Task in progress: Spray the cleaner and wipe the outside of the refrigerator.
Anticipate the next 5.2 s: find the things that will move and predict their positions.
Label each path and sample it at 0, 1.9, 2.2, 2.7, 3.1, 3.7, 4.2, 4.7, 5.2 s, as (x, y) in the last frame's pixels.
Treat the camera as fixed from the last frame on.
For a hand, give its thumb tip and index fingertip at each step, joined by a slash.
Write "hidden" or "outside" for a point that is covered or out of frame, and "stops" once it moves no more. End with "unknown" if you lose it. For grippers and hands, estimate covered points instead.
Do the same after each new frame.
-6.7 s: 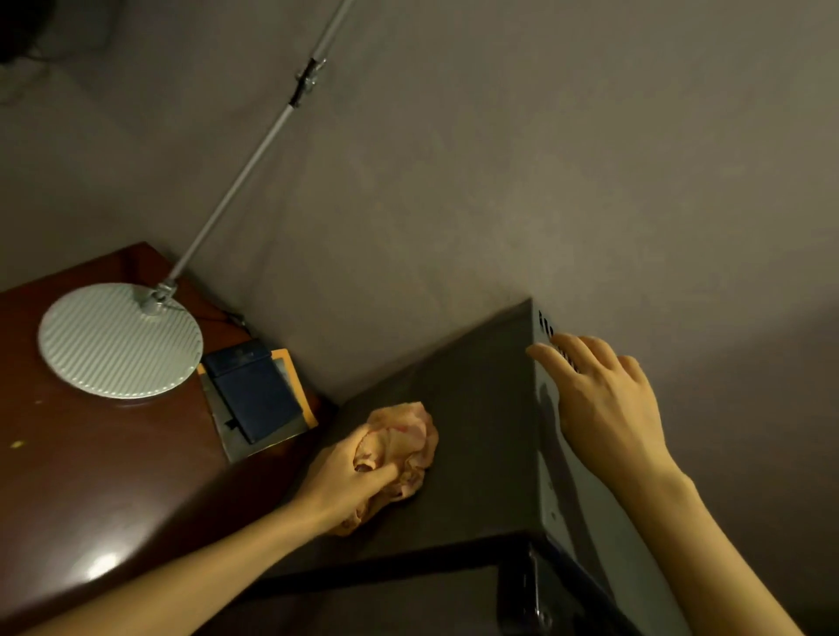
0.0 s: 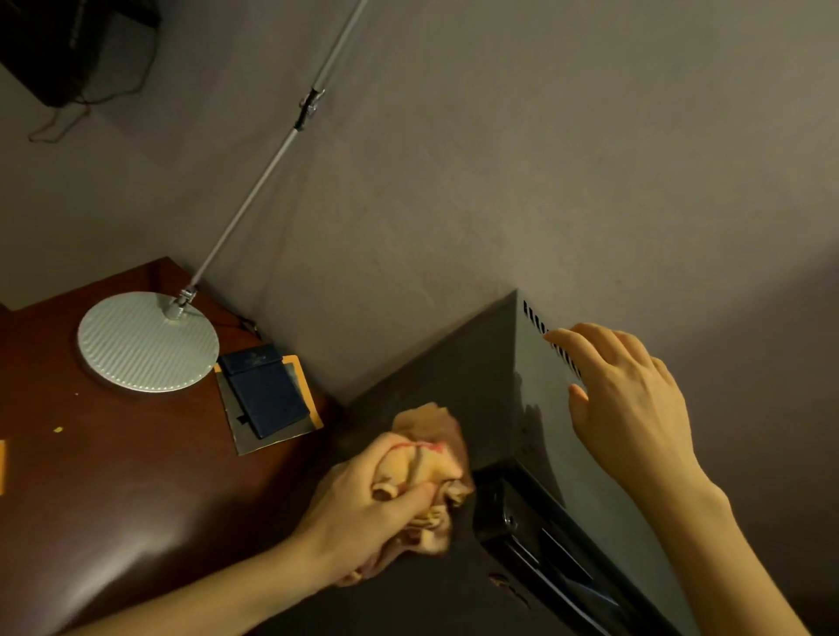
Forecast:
orange and pink cleaning cloth: (409, 488) (385, 391) (456, 360) (502, 425) (411, 472) (563, 447) (586, 475) (657, 541) (706, 580)
left hand: (440, 485)/(432, 462) (414, 373)/(412, 371) (479, 348)/(472, 342) (523, 433)/(514, 402) (436, 474)/(422, 429) (583, 466)/(567, 418) (644, 510)/(622, 461) (707, 572)/(684, 524) (748, 597)/(713, 532)
right hand: (576, 388)/(557, 334) (557, 345)/(544, 306) (591, 361)/(571, 317) (637, 434)/(619, 378) (621, 449)/(610, 390) (636, 492)/(626, 428) (673, 501)/(670, 441) (723, 603)/(723, 550) (718, 591)/(724, 539)

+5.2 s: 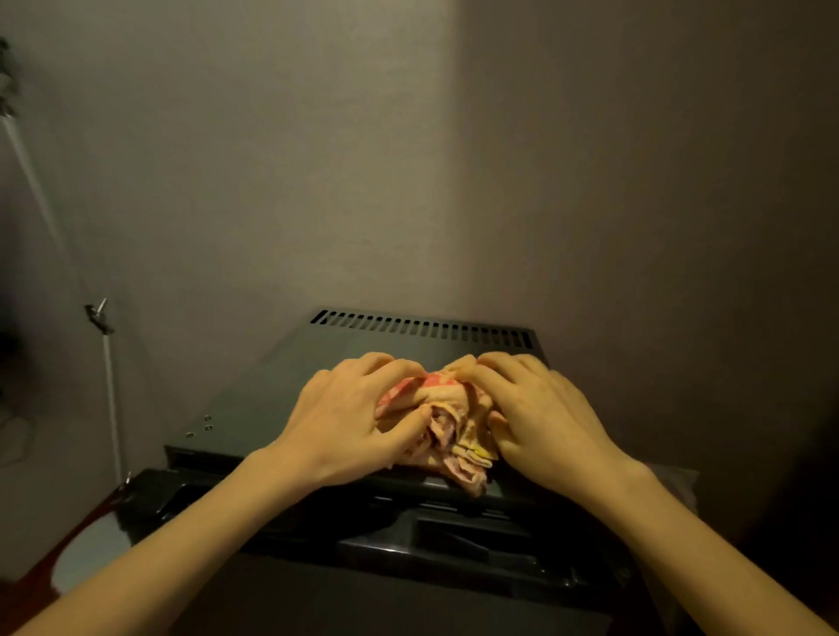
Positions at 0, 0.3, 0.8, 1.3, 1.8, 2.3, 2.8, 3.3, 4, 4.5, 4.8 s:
orange and pink cleaning cloth: (439, 420) (409, 420) (408, 421) (533, 437) (686, 516) (669, 559) (611, 487) (556, 391) (591, 487) (632, 603) (614, 571)
left hand: (430, 410)/(427, 374) (357, 409)/(364, 372) (382, 397)/(387, 368) (516, 418)/(498, 382) (616, 427)/(584, 395) (605, 390)/(581, 363) (579, 384)/(563, 364) (564, 374)/(557, 354) (576, 385)/(567, 366) (591, 396)/(583, 382) (588, 393)/(582, 383)
right hand: (487, 418)/(453, 371) (432, 397)/(401, 357) (381, 431)/(376, 388) (511, 449)/(483, 406) (658, 496)/(621, 447) (642, 542)/(621, 476) (592, 472)/(579, 421) (550, 378)/(538, 352) (584, 479)/(568, 434) (611, 603)/(603, 540) (600, 558)/(585, 504)

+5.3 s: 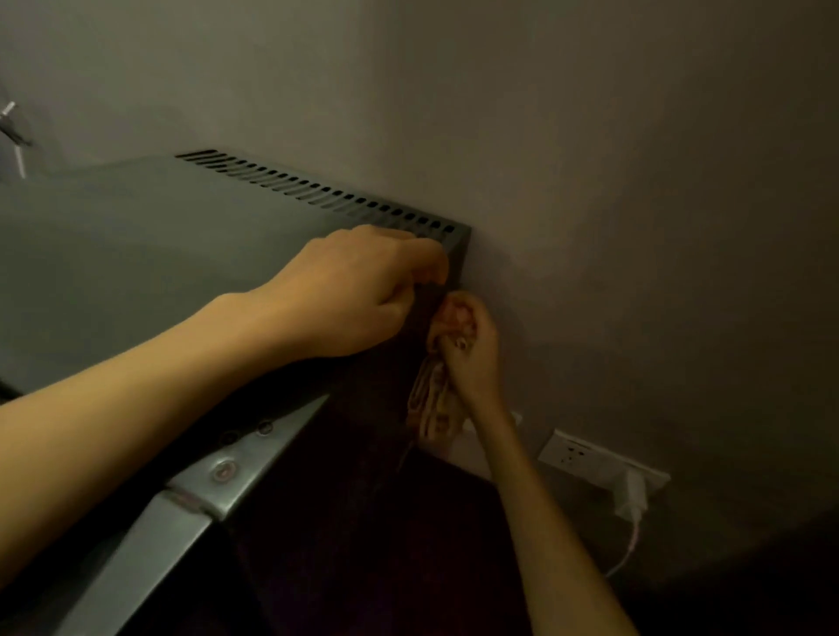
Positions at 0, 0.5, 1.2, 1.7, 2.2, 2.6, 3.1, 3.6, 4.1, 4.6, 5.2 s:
orange and pink cleaning cloth: (443, 361) (439, 390) (416, 464) (415, 460) (414, 457) (438, 373) (431, 385) (367, 520) (330, 616) (357, 533) (361, 546)
left hand: (401, 279)/(448, 272) (401, 281)/(444, 269) (395, 282)/(433, 270) (393, 278)/(421, 261) (384, 256)/(416, 255) (406, 269)/(459, 262) (405, 258)/(448, 261) (429, 309)/(482, 315) (484, 348)/(526, 355) (484, 387)/(505, 384) (466, 380)/(480, 377)
right hand: (440, 342)/(441, 299) (438, 374)/(439, 331) (394, 435)/(398, 450) unknown

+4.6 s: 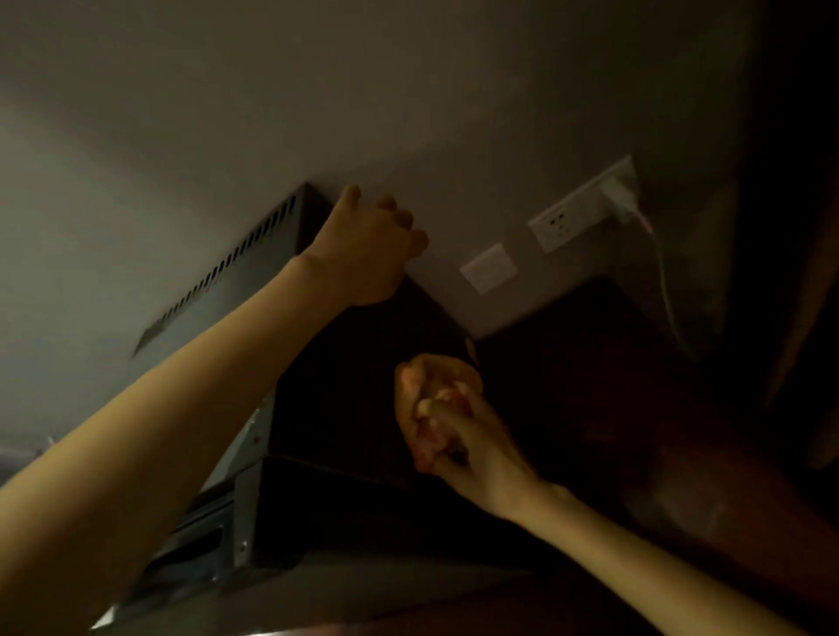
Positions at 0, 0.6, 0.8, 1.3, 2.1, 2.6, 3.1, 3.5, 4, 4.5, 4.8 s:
orange and pink cleaning cloth: (437, 409) (440, 411) (417, 418) (446, 357) (508, 422) (452, 437) (351, 434) (350, 420) (471, 451) (496, 403) (481, 376)
left hand: (401, 256)/(418, 238) (407, 264)/(418, 253) (410, 263)/(420, 249) (410, 260)/(423, 247) (412, 257)/(424, 246) (407, 268)/(420, 251) (333, 235)/(341, 212) (380, 230)/(387, 211) (421, 224)/(428, 206) (436, 226)/(443, 210) (409, 262)/(420, 254)
right hand: (427, 450)/(420, 407) (421, 454)/(413, 397) (405, 479)/(392, 411) (429, 363)/(418, 349) (498, 428)/(487, 406) (417, 453)/(413, 415) (329, 503)/(302, 426) (339, 492)/(316, 417) (459, 493)/(438, 431) (484, 411)/(470, 398) (470, 381)/(458, 368)

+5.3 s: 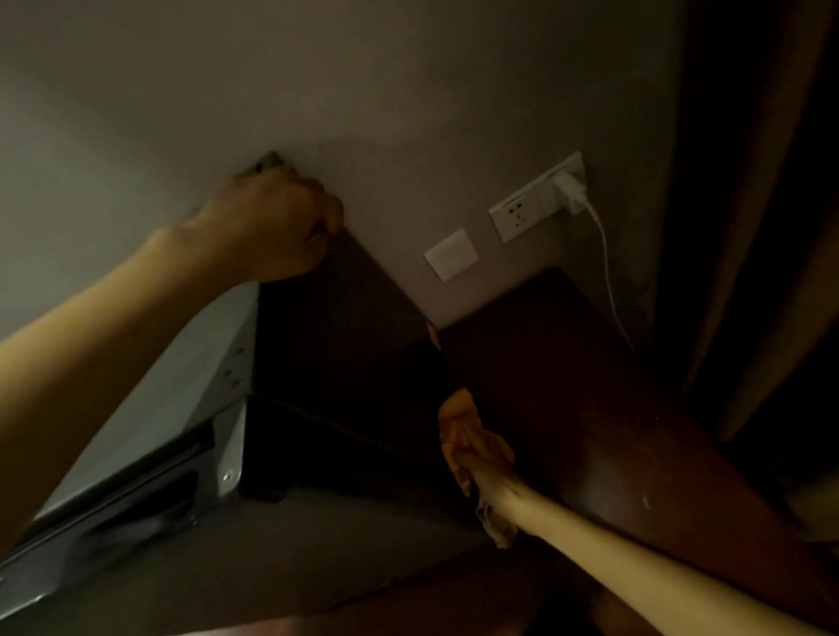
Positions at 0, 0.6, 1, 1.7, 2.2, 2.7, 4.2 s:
orange and pink cleaning cloth: (472, 456) (399, 461) (342, 480) (36, 633) outside outside outside
left hand: (323, 233)/(341, 221) (182, 282)/(204, 254) (135, 315)/(158, 288) (30, 420)/(46, 390) outside outside outside
right hand: (458, 450)/(464, 428) (382, 436)/(376, 379) (320, 434)/(298, 383) outside outside outside outside

